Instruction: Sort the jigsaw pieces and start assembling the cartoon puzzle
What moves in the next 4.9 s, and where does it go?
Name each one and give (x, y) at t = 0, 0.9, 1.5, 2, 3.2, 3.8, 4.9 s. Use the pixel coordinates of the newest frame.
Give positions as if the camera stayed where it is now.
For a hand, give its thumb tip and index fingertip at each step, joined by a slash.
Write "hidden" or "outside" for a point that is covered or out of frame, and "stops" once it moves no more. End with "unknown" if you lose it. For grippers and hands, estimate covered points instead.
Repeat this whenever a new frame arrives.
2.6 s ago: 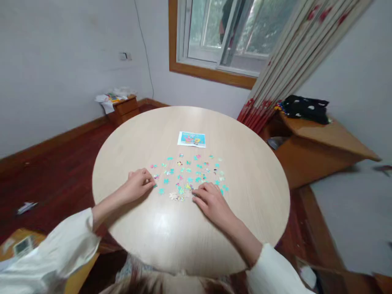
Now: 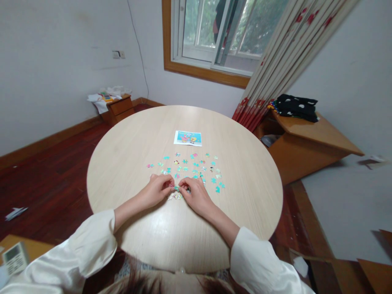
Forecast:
turquoise jigsaw piece: (174, 188) (147, 177) (141, 182) hidden hidden hidden (142, 180)
left hand: (175, 188)/(171, 190) (149, 173)/(148, 176) (143, 178)/(142, 176) (157, 184)/(156, 183) (165, 182)/(166, 191) (166, 193)/(157, 204) (177, 190)/(173, 196)
right hand: (179, 187)/(178, 189) (194, 165)/(190, 163) (188, 153)/(187, 152) (187, 153)/(187, 150) (171, 186)/(173, 192) (170, 185)/(179, 187) (199, 195)/(198, 198)

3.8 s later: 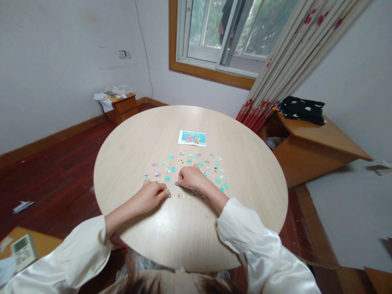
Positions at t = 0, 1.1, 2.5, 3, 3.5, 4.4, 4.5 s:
pink jigsaw piece: hidden (201, 195) (231, 194) (230, 194) (230, 195) hidden hidden
yellow patterned jigsaw piece: hidden hidden (186, 177) (177, 170) (162, 151) stops
left hand: (170, 191)/(162, 202) (182, 189)/(177, 195) (187, 173)/(186, 176) (176, 166)/(175, 168) (163, 149)/(163, 151) (191, 204)/(193, 185) (194, 203)/(196, 186)
right hand: (174, 183)/(183, 186) (203, 195)/(202, 198) (235, 198)/(229, 197) (236, 200)/(230, 197) (236, 200)/(231, 195) (207, 194)/(206, 178) (207, 191)/(204, 180)

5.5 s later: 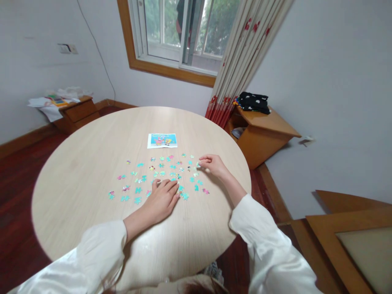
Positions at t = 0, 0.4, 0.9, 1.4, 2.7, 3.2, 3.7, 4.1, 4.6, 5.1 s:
left hand: (179, 194)/(181, 189) (171, 186)/(175, 185) (159, 177)/(161, 181) (161, 180)/(163, 186) (131, 180)/(133, 185) (154, 224)/(160, 207) (153, 227)/(159, 208) (142, 220)/(146, 197) (136, 191)/(133, 176) (148, 177)/(144, 165)
right hand: (196, 164)/(198, 162) (202, 167)/(204, 162) (178, 185)/(180, 182) (175, 190)/(176, 186) (203, 159)/(203, 159) (175, 202)/(169, 199) (172, 218)/(166, 203) (181, 213)/(177, 192) unknown

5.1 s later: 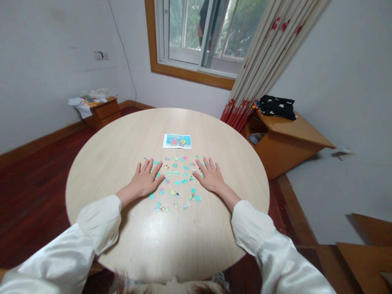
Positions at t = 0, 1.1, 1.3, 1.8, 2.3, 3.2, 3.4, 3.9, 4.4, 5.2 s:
bunch of colorful jigsaw pieces: (176, 180) (179, 180) (178, 176) (178, 175) (178, 174) (178, 171) (179, 171) stops
left hand: (162, 174)/(159, 162) (179, 168)/(175, 155) (178, 184)/(175, 169) (178, 195)/(176, 177) (172, 195)/(172, 176) (160, 179)/(156, 166) (157, 169)/(152, 157) (168, 162)/(163, 152) (174, 162)/(169, 152) (161, 187)/(158, 171)
right hand: (195, 171)/(199, 159) (183, 163)/(189, 152) (180, 177)/(185, 163) (181, 191)/(184, 173) (186, 197)/(188, 175) (197, 180)/(203, 166) (203, 174)/(208, 160) (198, 164)/(204, 152) (187, 161)/(192, 152) (198, 190)/(201, 174)

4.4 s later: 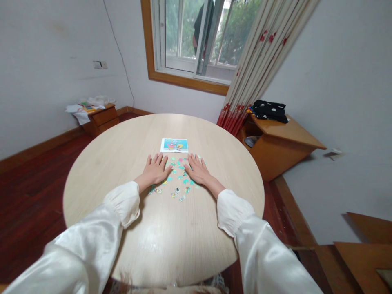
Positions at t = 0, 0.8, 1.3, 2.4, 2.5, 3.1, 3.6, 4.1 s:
left hand: (172, 167)/(166, 157) (159, 191)/(155, 176) (157, 211)/(157, 189) (171, 220)/(172, 195) (165, 225)/(168, 198) (153, 211)/(150, 188) (152, 185)/(147, 171) (155, 166)/(149, 157)
right hand: (184, 166)/(188, 156) (195, 194)/(198, 178) (194, 211)/(195, 190) (184, 218)/(186, 196) (188, 224)/(189, 200) (197, 206)/(199, 188) (201, 183)/(206, 171) (197, 164)/(202, 156)

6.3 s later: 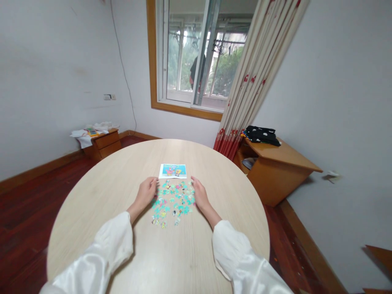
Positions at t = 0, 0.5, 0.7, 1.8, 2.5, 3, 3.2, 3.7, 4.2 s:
left hand: (156, 180)/(159, 182) (131, 179)/(122, 184) (132, 179)/(122, 186) (128, 167)/(131, 178) (130, 167)/(141, 171) (143, 180)/(138, 181) (148, 188)/(145, 182) (153, 188)/(146, 173) (153, 189)/(145, 196)
right hand: (195, 180)/(190, 177) (215, 176)/(217, 185) (214, 176)/(217, 185) (210, 174)/(216, 182) (211, 171)/(198, 176) (201, 176)/(209, 186) (200, 176)/(209, 187) (198, 179)/(200, 169) (200, 183)/(197, 185)

